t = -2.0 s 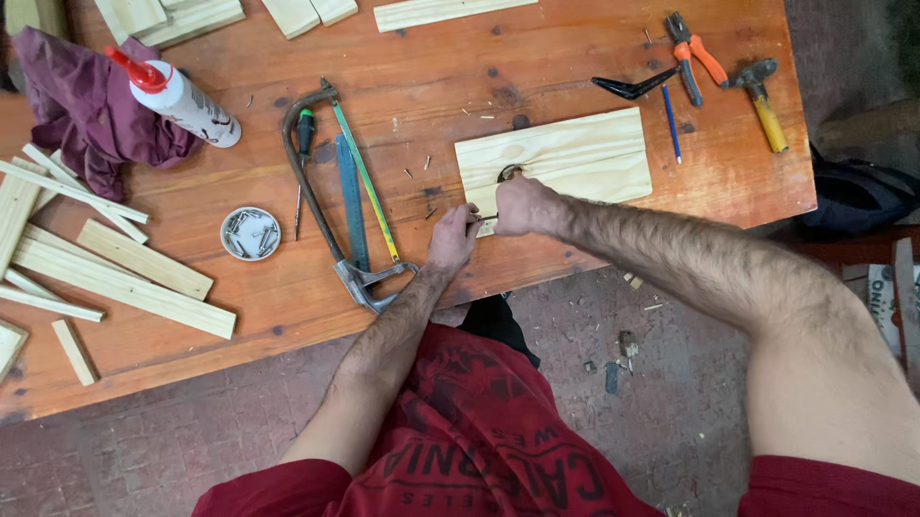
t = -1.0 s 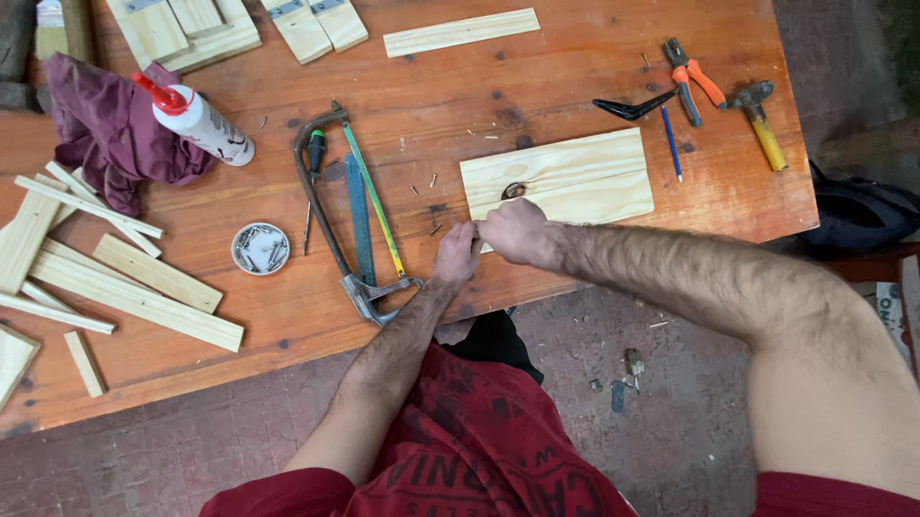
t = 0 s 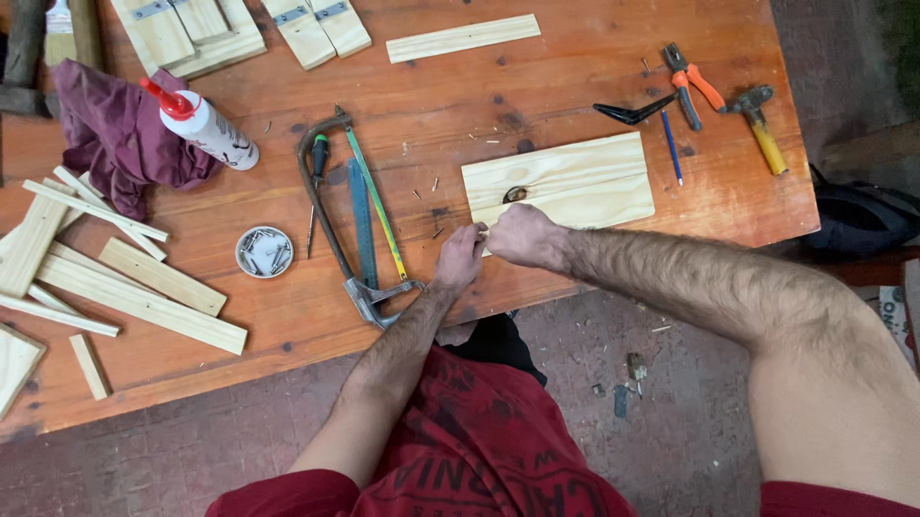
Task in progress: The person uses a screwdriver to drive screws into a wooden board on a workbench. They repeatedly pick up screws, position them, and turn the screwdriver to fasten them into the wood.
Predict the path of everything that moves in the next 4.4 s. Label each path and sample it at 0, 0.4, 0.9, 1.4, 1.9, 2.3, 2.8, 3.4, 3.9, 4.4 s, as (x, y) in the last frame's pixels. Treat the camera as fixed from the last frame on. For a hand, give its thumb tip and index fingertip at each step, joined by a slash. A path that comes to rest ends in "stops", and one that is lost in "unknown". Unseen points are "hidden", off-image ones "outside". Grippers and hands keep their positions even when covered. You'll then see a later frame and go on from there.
right hand: (505, 240)/(508, 247) (503, 233)/(505, 241) (489, 225)/(497, 230) (483, 226)/(488, 228) (479, 224)/(494, 216) (488, 233)/(491, 240) (488, 219)/(495, 224) (496, 225)/(504, 222) (497, 235)/(497, 239) (490, 225)/(501, 216)

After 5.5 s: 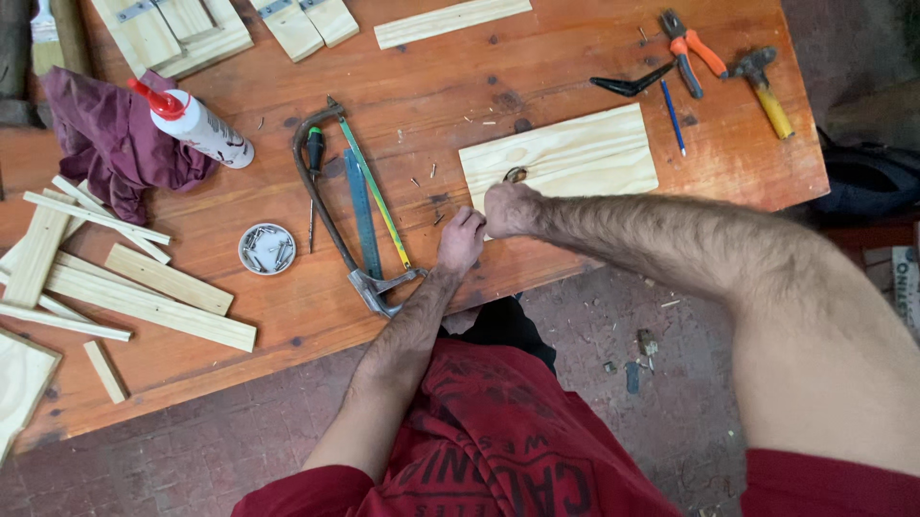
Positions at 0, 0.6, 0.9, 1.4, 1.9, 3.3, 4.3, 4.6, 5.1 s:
right hand: (485, 215)/(492, 214) (510, 225)/(508, 225) (487, 224)/(496, 219) (498, 228)/(508, 242) (487, 218)/(495, 215) (500, 209)/(500, 214) (483, 222)/(496, 215) (505, 214)/(508, 220) (493, 215)/(500, 216)

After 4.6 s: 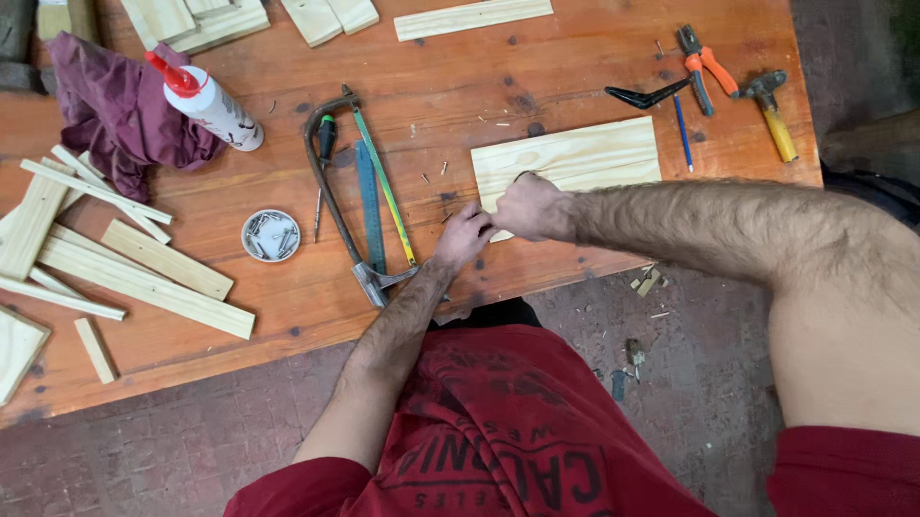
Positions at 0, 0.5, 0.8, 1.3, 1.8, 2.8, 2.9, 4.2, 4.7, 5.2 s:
black and yellow screwdriver: hidden hidden (500, 221) hidden hidden (500, 226) (501, 225) (535, 208) (534, 216) (538, 233)
right hand: (516, 217)/(518, 224) (502, 217)/(508, 218) (507, 222)/(512, 224) (517, 219)/(515, 226) (499, 224)/(512, 213) (502, 225)/(513, 229) (505, 218)/(513, 229) (535, 224)/(542, 207) (537, 229)/(537, 212) (550, 234)/(541, 231)

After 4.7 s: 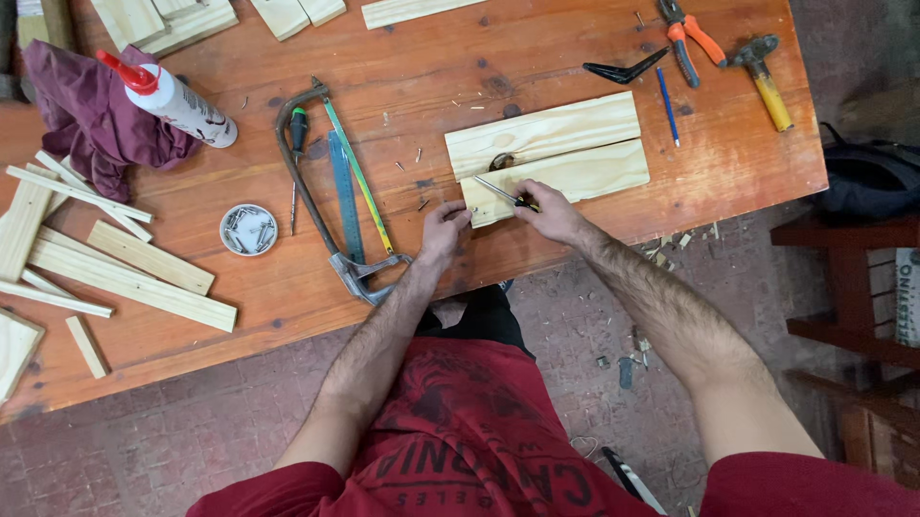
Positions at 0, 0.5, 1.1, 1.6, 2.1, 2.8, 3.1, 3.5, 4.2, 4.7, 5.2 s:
black and yellow screwdriver: (509, 197) (512, 213) (499, 217) (468, 215) (470, 214) (472, 211) (455, 215) (475, 214) (490, 217) (488, 225) (487, 229)
left hand: (478, 211)/(472, 200) (468, 223)/(463, 203) (475, 217)/(473, 212) (472, 216)/(471, 213) (469, 214)/(472, 213) (473, 214)/(472, 213) (473, 214)/(471, 214) (475, 215)/(474, 216) (475, 217)/(474, 214) (479, 224)/(479, 221) (477, 226)/(476, 223)
right hand: (512, 210)/(512, 193) (524, 213)/(515, 211) (504, 222)/(499, 220) (486, 222)/(489, 226) (480, 224)/(485, 228) (479, 213)/(490, 215) (472, 222)/(477, 221) (486, 216)/(483, 219) (494, 221)/(490, 216) (493, 228)/(489, 226) (492, 238)/(488, 234)

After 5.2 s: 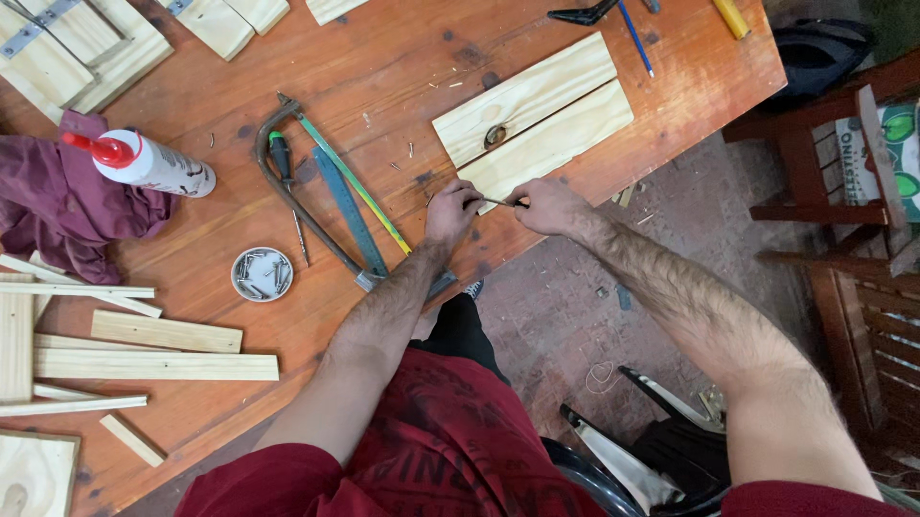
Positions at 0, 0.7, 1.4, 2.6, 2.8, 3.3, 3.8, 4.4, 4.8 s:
black and yellow screwdriver: (507, 204) (488, 194) (481, 195) (474, 193) (483, 195) (496, 188) (520, 195) (497, 197) (503, 210)
small metal screw: hidden hidden hidden hidden hidden hidden (467, 185) (450, 173) (455, 199)
left hand: (485, 201)/(484, 198) (486, 196)/(483, 194) (489, 198)/(480, 195) (484, 199)/(479, 196) (491, 200)/(478, 195) (489, 201)/(480, 194) (471, 190)/(469, 179) (456, 179)/(450, 169) (460, 202)/(453, 193)
right hand: (516, 212)/(508, 208) (505, 202)/(502, 198) (497, 195)/(508, 196) (496, 187)/(495, 188) (506, 190)/(509, 196) (515, 166)/(512, 169) (523, 207)/(529, 195) (492, 207)/(494, 201) (501, 217)/(501, 214)

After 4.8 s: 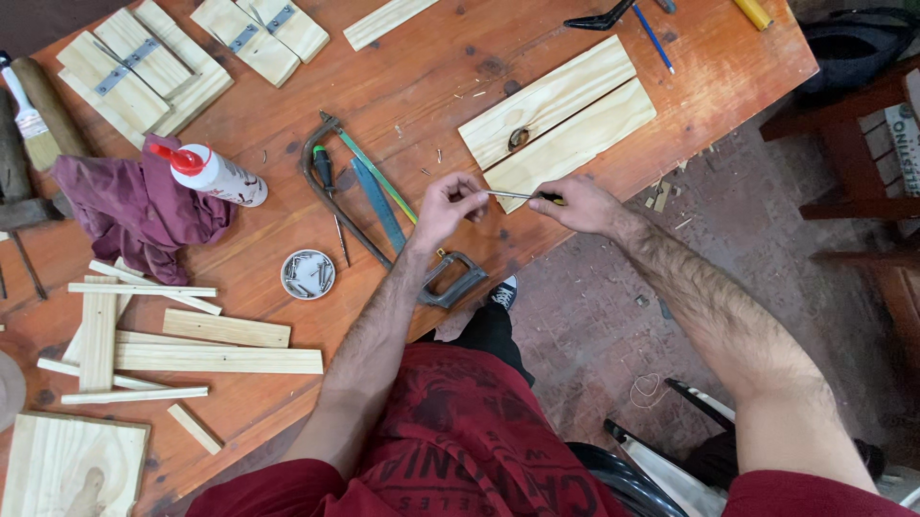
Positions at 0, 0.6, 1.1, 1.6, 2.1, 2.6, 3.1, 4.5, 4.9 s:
black and yellow screwdriver: (530, 197) (529, 206) (497, 194) (475, 164) (466, 125) (425, 87) (433, 84) stops
black and green screwdriver: (331, 197) (331, 197) (331, 197) (331, 197) (331, 197) (331, 197) (323, 209) (547, 90) (557, 104)
small metal screw: (484, 192) (479, 211) (450, 206) (436, 193) hidden hidden hidden (470, 137) (474, 134)
left hand: (489, 195)/(482, 187) (487, 214)/(480, 210) (454, 206)/(450, 204) (435, 196)/(436, 192) (439, 181)/(439, 180) (417, 201)/(416, 201) (420, 217)/(411, 220) (468, 142)/(468, 133) (473, 141)/(478, 134)
right hand: (528, 205)/(529, 204) (526, 210)/(529, 208) (502, 197)/(503, 191) (480, 169)/(476, 158) (472, 128)/(466, 119) (434, 93)/(433, 76) (327, 176)/(307, 176) (560, 84)/(566, 65) (579, 107)/(586, 85)

